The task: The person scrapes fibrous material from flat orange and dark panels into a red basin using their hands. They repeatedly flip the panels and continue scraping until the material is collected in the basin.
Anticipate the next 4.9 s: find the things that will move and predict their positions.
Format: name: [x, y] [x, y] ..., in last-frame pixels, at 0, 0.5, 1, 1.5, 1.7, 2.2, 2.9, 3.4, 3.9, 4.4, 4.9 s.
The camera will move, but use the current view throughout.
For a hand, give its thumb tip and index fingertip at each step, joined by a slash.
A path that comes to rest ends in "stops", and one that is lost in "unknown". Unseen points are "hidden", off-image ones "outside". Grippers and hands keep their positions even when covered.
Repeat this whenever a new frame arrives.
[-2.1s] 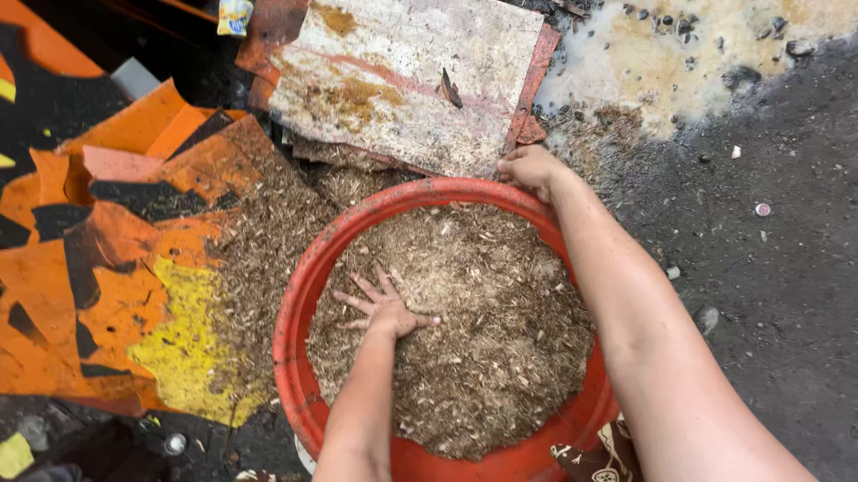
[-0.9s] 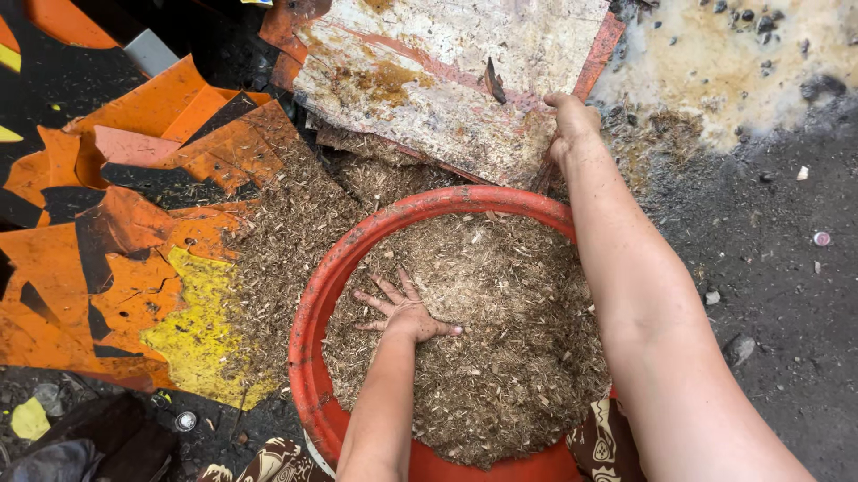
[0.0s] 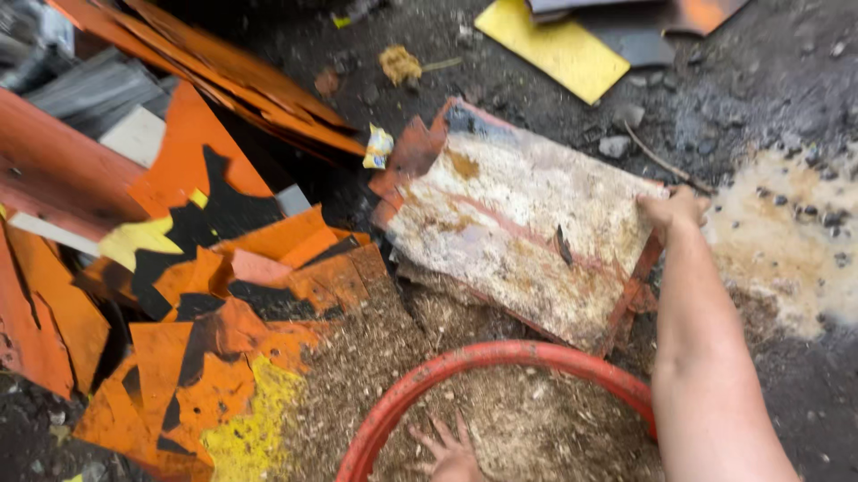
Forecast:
stained brown and white flat panel: [523, 228] [523, 228] [523, 228] [526, 223] [533, 224] [521, 216] outside outside [429, 476] [459, 446] [477, 441]
left hand: outside/[447, 408] [501, 481]/[444, 402] outside/[457, 407] outside/[459, 404] [521, 481]/[460, 401] [524, 473]/[463, 390] outside/[489, 466] outside/[415, 468] outside outside/[463, 480] outside
right hand: [638, 200]/[671, 194] [644, 201]/[674, 177] [670, 227]/[678, 208] [655, 210]/[670, 222] [659, 205]/[679, 219] [650, 199]/[651, 189] outside outside outside outside outside

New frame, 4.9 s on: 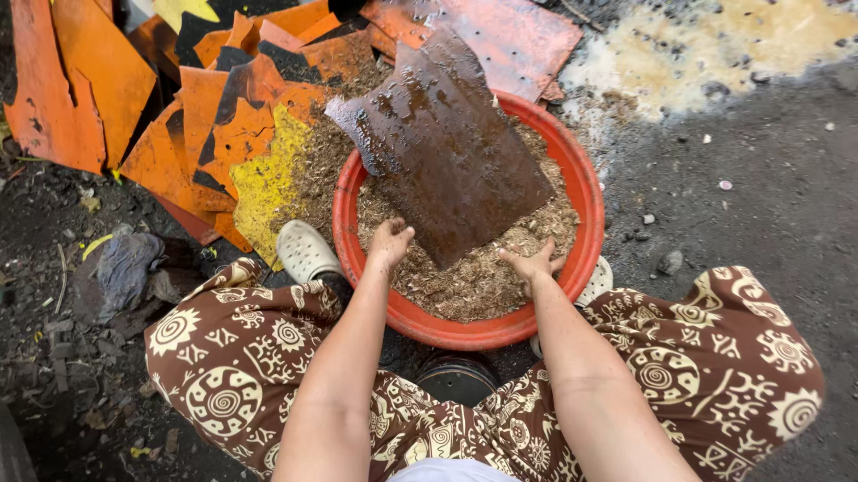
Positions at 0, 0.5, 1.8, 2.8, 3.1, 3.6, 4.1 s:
stained brown and white flat panel: [442, 150] [442, 150] [442, 150] [451, 98] [448, 100] [441, 112] [436, 107]
brown fibrous sawdust: [466, 274] [487, 259] [457, 206] [476, 181] [470, 179] [468, 199] [467, 188]
left hand: [411, 229]/[400, 219] [454, 254]/[416, 260] [408, 161]/[396, 147] [484, 181]/[493, 141] [472, 120]/[479, 97] [464, 193]/[471, 160] [437, 103]/[434, 75]
right hand: [501, 255]/[554, 240] [494, 251]/[530, 240] [525, 202]/[531, 196] [469, 217]/[518, 186] [494, 224]/[518, 188] [472, 229]/[482, 235] [481, 261]/[492, 265]

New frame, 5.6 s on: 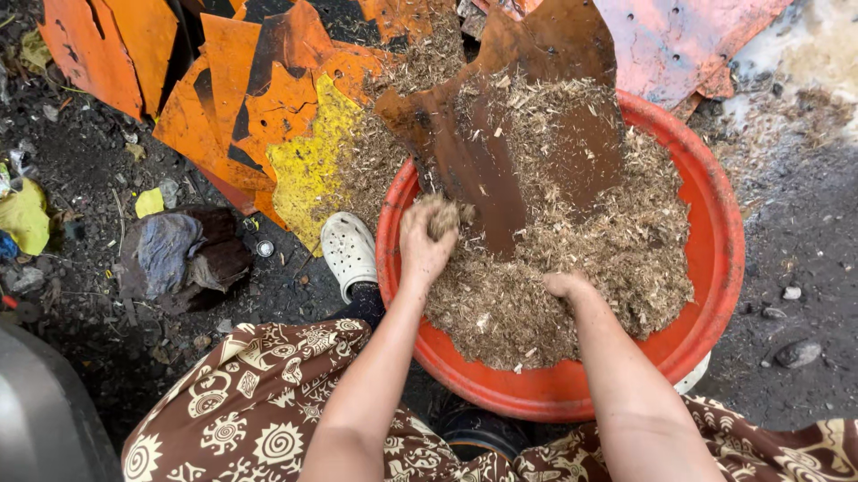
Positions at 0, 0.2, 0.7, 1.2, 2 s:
stained brown and white flat panel: [523, 134] [522, 130] [520, 118] [508, 119] [523, 115]
left hand: [452, 227]/[441, 212] [460, 191]/[437, 158] [450, 126]/[424, 94] [496, 163]/[475, 132] [607, 57]/[621, 0]

